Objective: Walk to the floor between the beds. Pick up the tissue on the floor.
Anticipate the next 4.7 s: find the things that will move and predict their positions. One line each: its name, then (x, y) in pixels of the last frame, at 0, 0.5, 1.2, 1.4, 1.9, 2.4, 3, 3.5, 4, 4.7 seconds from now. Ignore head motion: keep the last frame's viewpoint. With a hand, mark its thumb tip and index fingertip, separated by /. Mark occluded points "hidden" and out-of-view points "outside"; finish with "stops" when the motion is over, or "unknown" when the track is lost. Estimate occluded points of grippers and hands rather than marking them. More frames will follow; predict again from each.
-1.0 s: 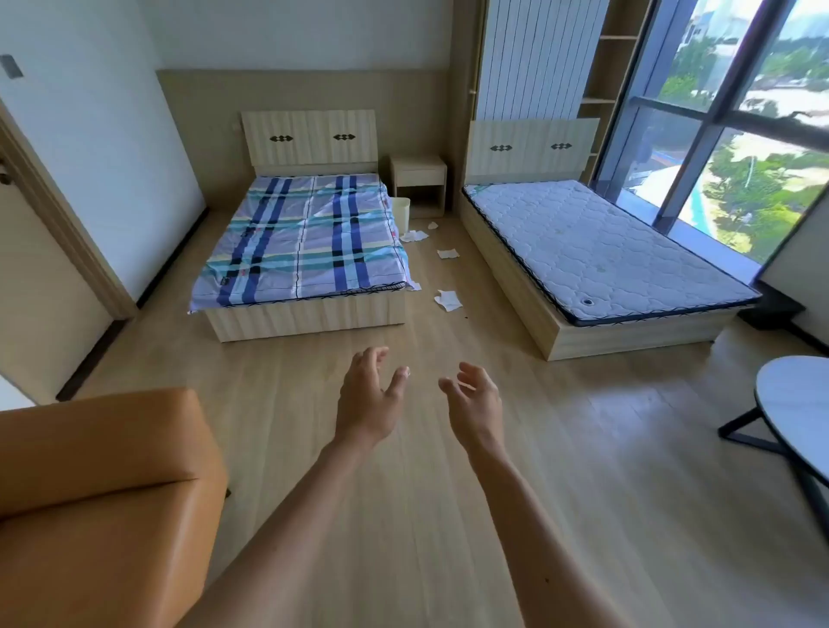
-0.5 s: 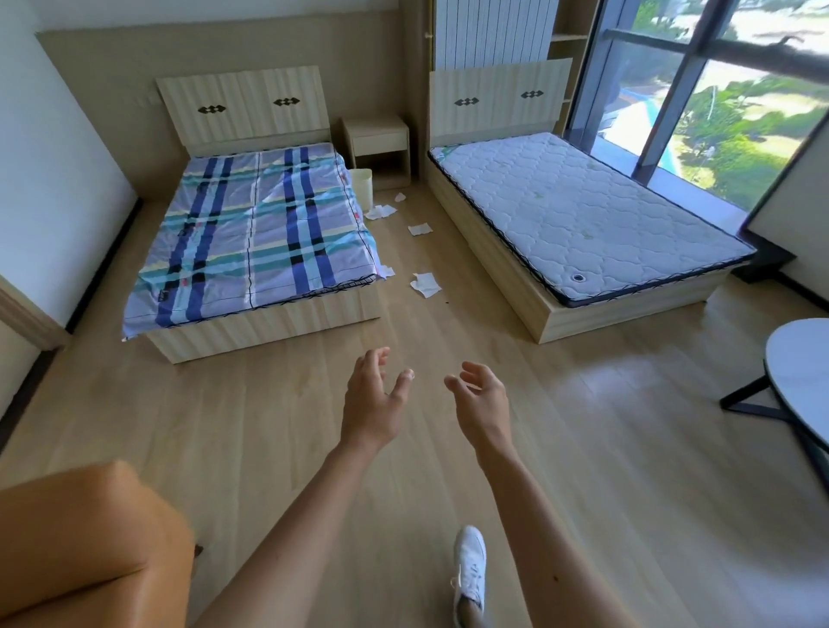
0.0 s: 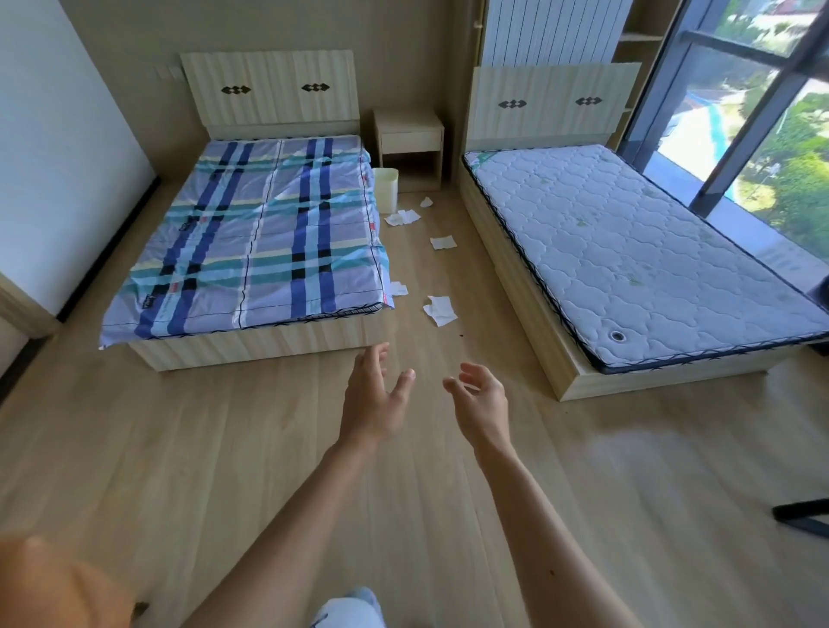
white tissue: (440, 311) (440, 311) (440, 311) (440, 311) (440, 311) (440, 311) (440, 311) (442, 310) (429, 285) (425, 209)
white tissue: (398, 289) (398, 289) (398, 289) (398, 289) (398, 289) (398, 289) (398, 289) (398, 289) (407, 282) (417, 206)
left hand: (408, 369)/(389, 344) (428, 249)/(417, 238) (444, 194)/(433, 192) (434, 185)/(424, 185) (421, 182)/(413, 183) (418, 228)/(411, 231) (416, 272)/(410, 274) (403, 283)/(395, 281) (403, 282)/(402, 283) (421, 210)/(421, 208)
right hand: (447, 378)/(460, 364) (451, 261)/(458, 260) (466, 201)/(467, 203) (452, 197)/(454, 199) (432, 204)/(437, 206) (435, 254)/(438, 252) (432, 305)/(437, 299) (440, 311)/(436, 310) (434, 280)/(433, 278) (431, 205)/(430, 207)

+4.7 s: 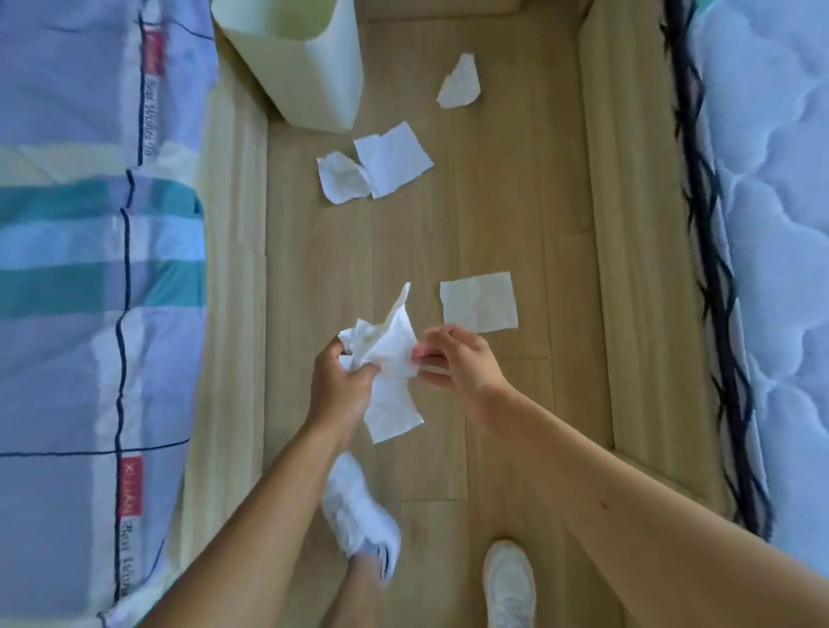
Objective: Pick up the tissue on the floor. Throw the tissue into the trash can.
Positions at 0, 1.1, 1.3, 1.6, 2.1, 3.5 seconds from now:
white tissue: (391, 365) (378, 229) (355, 194) (340, 175) (361, 180) outside
white tissue: (354, 343) (356, 213) (332, 176) hidden hidden hidden
white tissue: (479, 302) (465, 308) (439, 236) (389, 168) (389, 150) hidden
square white tissue: (392, 158) (392, 158) (392, 158) (392, 158) (415, 170) outside
left hand: (375, 367)/(375, 344) (367, 227)/(366, 217) (343, 191)/(343, 179) (335, 170)/(341, 157) (347, 179)/(354, 169) outside
right hand: (427, 339)/(423, 341) (472, 294)/(473, 298) (446, 225)/(448, 223) (387, 155)/(388, 151) (401, 150)/(390, 140) outside

